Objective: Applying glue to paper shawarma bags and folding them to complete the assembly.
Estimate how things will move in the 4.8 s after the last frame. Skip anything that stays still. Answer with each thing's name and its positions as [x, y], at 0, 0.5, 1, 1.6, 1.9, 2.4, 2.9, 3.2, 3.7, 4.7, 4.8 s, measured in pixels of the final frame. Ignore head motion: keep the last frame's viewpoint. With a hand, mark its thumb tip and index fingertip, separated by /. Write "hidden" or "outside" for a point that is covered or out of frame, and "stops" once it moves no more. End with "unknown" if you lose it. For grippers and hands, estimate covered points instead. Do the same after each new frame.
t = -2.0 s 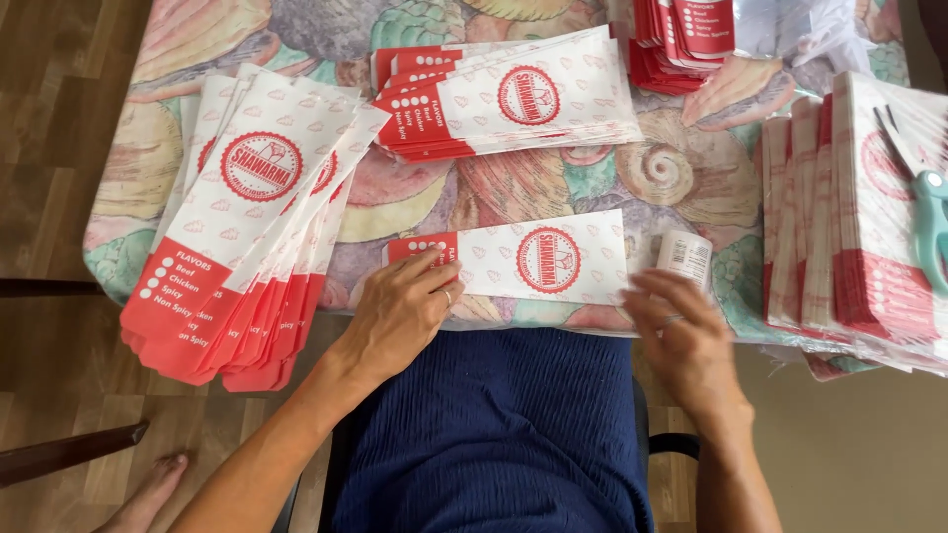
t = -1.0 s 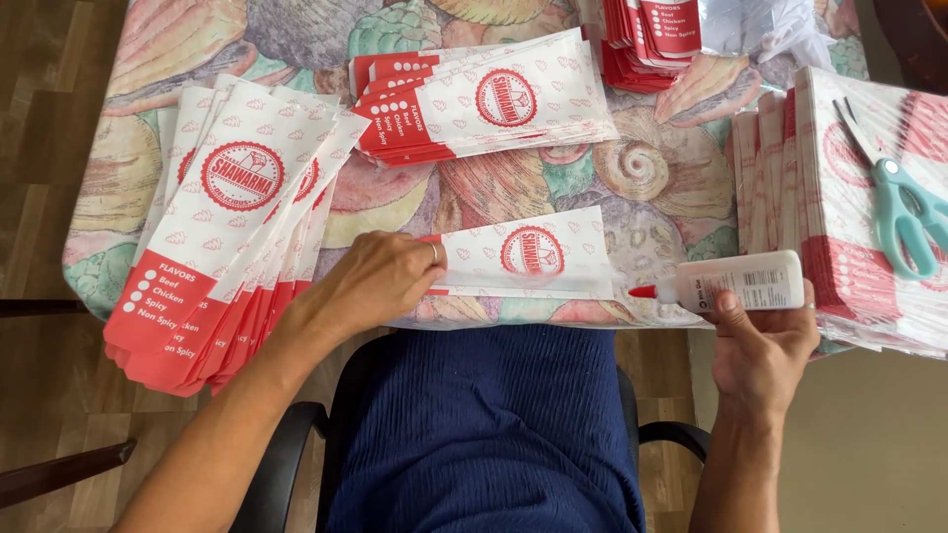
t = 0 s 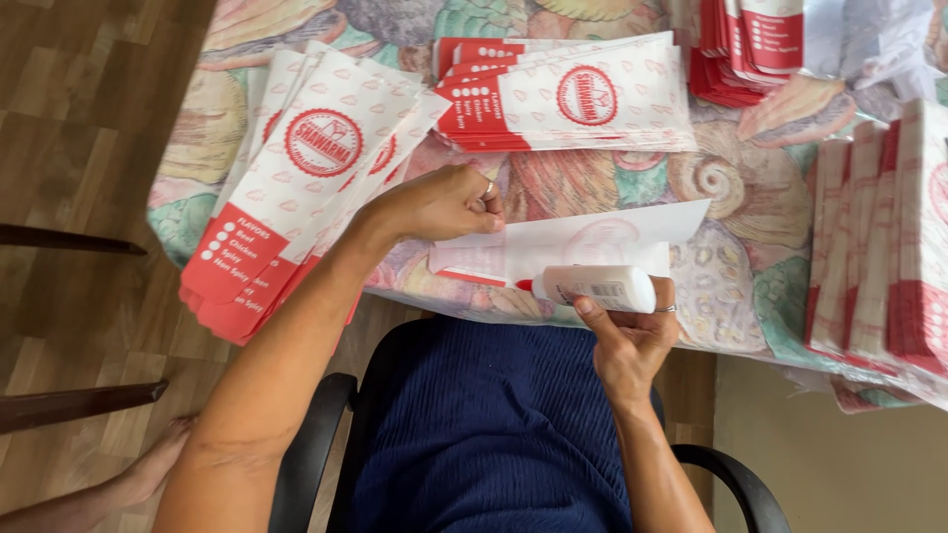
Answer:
white glue bottle with red tip: [591, 287] [551, 269] [558, 328] [624, 329] [716, 341] [732, 259] [738, 245] stops
red and white shawarma paper bag: [555, 246] [555, 242] [553, 258] [551, 255] [551, 255] [545, 264] [545, 267] [543, 271] [570, 297] [565, 104] [565, 104]
red and white shawarma paper bag: [298, 182] [298, 182] [298, 182] [298, 182] [298, 182] [298, 182] [298, 182] [298, 182] [298, 182] [542, 241] [542, 241]
left hand: [495, 226]/[488, 228] [504, 240]/[500, 239] [496, 308]/[509, 280] [488, 295]/[507, 277] [492, 305]/[505, 277] [511, 287]/[488, 284] [487, 292]/[476, 241] [468, 294]/[429, 238] [494, 296]/[490, 308] [494, 273]/[500, 259] [494, 271]/[501, 261]
right hand: [582, 299]/[623, 280] [560, 280]/[599, 258] [559, 340]/[571, 288] [629, 339]/[631, 288] [723, 353]/[733, 309] [701, 250]/[718, 229] [578, 292]/[608, 219] [575, 299]/[636, 217] [642, 163]/[638, 134] [718, 270]/[746, 233] [721, 278]/[754, 237]

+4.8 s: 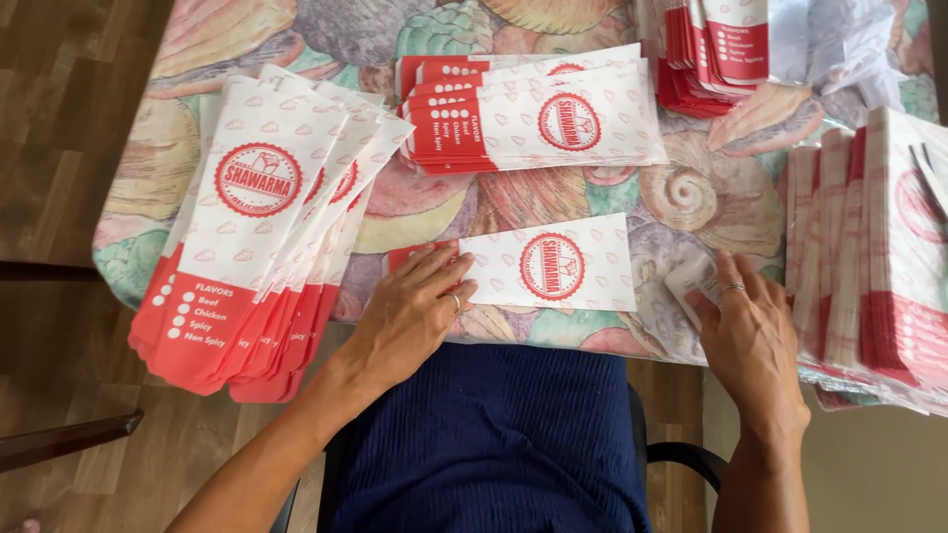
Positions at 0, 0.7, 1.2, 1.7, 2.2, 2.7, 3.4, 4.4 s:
white glue bottle with red tip: [696, 290] [696, 290] [711, 325] [740, 325] [684, 317] [543, 305] [685, 295] [700, 292]
left hand: [465, 300]/[471, 289] [420, 301]/[431, 291] [455, 303]/[461, 284] [458, 271]/[452, 274] [449, 257]/[446, 258] [454, 248]/[447, 255] [458, 307]/[474, 277] [434, 303]/[438, 310]
right hand: [696, 297]/[727, 254] [615, 311]/[611, 301] [698, 313]/[725, 324] [746, 327]/[774, 318] [688, 319]/[718, 317] [556, 311]/[584, 290] [708, 284]/[723, 272] [565, 349]/[623, 281]

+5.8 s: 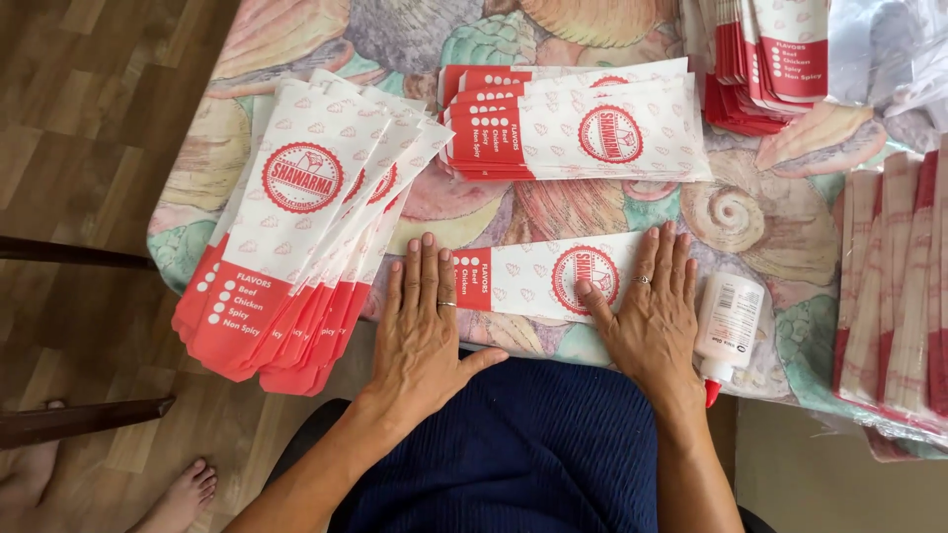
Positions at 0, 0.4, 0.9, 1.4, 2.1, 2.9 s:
white glue bottle with red tip: [727, 326] [727, 326] [727, 326] [727, 326] [751, 351] [769, 339]
red and white shawarma paper bag: [545, 280] [549, 295] [570, 142] [575, 126] stops
red and white shawarma paper bag: [284, 219] [284, 219] [285, 221] [561, 283] [547, 275] [557, 275]
left hand: [508, 352]/[445, 248] [519, 344]/[550, 296] [231, 248]/[176, 202] [462, 284]/[470, 273] [508, 309]/[518, 281] [506, 255]/[502, 259]
right hand: [584, 286]/[659, 230] [622, 246]/[663, 220] [612, 173]/[592, 164] [649, 319]/[645, 292] [773, 342]/[783, 329] [751, 342]/[815, 352]

